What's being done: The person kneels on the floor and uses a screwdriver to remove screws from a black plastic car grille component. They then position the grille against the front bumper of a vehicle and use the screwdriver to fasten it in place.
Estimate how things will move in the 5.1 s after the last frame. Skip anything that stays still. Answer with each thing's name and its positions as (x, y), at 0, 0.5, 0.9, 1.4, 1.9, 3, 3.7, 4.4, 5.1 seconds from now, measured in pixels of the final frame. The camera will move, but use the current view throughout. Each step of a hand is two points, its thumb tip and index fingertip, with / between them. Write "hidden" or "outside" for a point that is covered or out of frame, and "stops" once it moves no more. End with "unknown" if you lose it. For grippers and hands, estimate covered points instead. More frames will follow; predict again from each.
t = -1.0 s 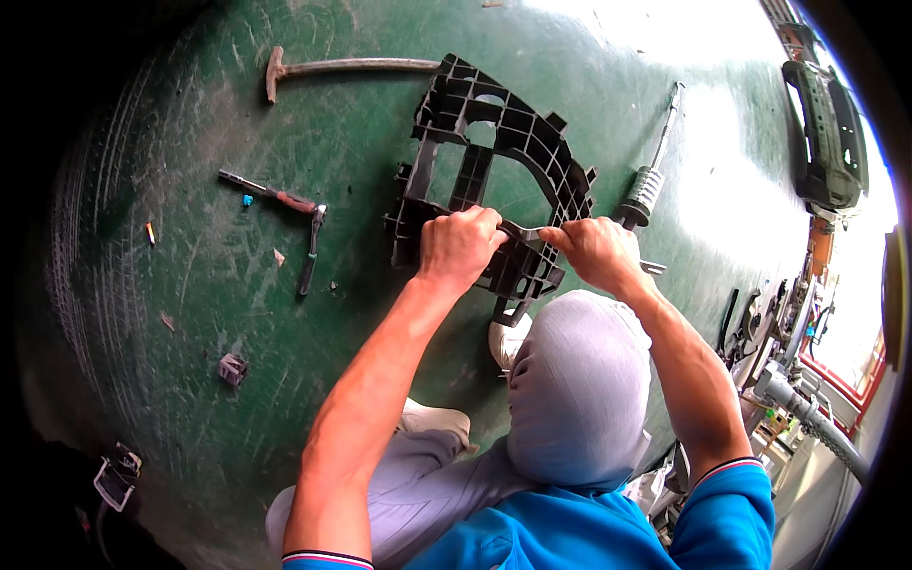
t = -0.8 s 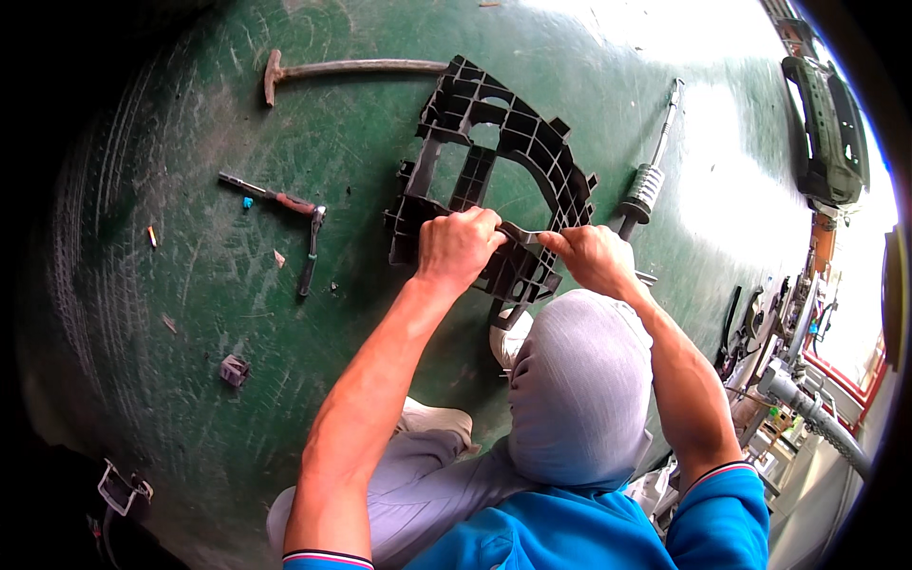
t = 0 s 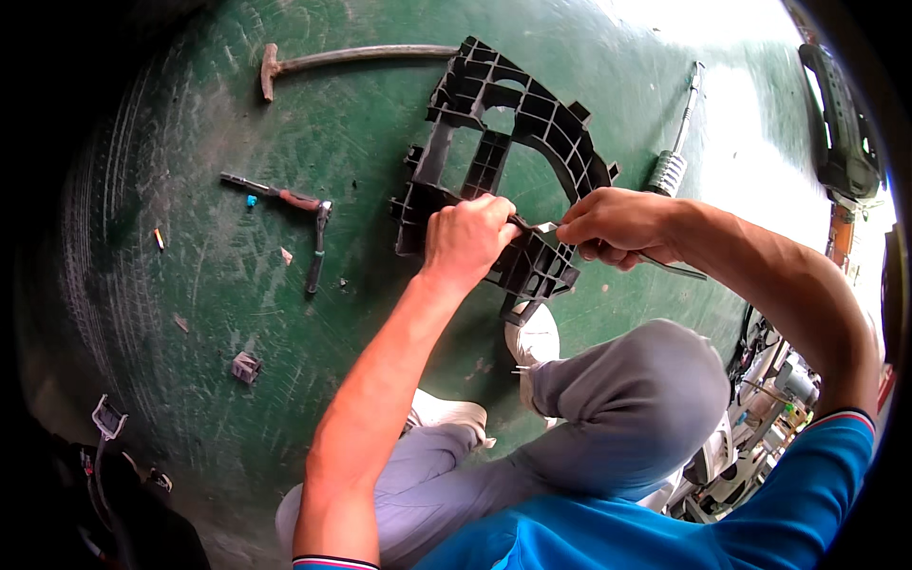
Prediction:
black plastic ribbed bracket: (502, 168) (514, 181) (519, 187) (516, 188) (512, 184) (506, 199) (509, 200) stops
metal forked pry tool: (616, 245) (623, 261) (616, 283) (589, 322) (588, 321) (602, 215) (611, 243) (594, 277) (602, 280)
left hand: (514, 228)/(506, 215) (526, 279)/(523, 221) (524, 278)/(520, 237) (517, 280)/(510, 241) (519, 275)/(510, 237) (502, 274)/(498, 230) (509, 276)/(503, 229) (504, 272)/(499, 229) (504, 279)/(491, 231)
right hand: (564, 235)/(580, 249) (580, 246)/(591, 269) (578, 256)/(578, 278) (555, 276)/(559, 298) (551, 274)/(559, 297) (593, 230)/(594, 230) (605, 251)/(590, 251) (579, 276)/(573, 258) (580, 260)/(561, 260)

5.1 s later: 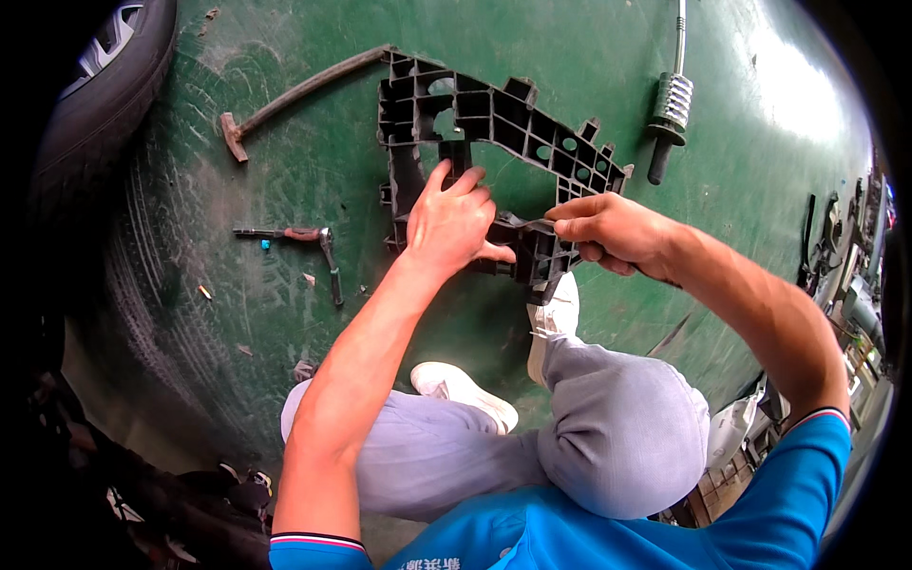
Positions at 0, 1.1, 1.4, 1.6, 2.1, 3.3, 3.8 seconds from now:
black plastic ribbed bracket: (492, 171) (488, 149) (491, 155) (494, 153) (494, 153) (479, 156) (487, 150)
metal forked pry tool: (596, 244) (594, 207) (612, 201) (609, 196) (602, 158) (580, 123) (609, 163)
left hand: (503, 257)/(479, 213) (524, 214)/(508, 169) (506, 202)/(510, 170) (504, 197)/(509, 170) (502, 192)/(503, 175) (510, 198)/(509, 178) (523, 198)/(514, 177)
right hand: (562, 229)/(550, 229) (588, 224)/(584, 189) (613, 218)/(598, 180) (614, 210)/(596, 176) (610, 170)/(597, 159) (582, 135)/(586, 138) (583, 175)/(589, 177)

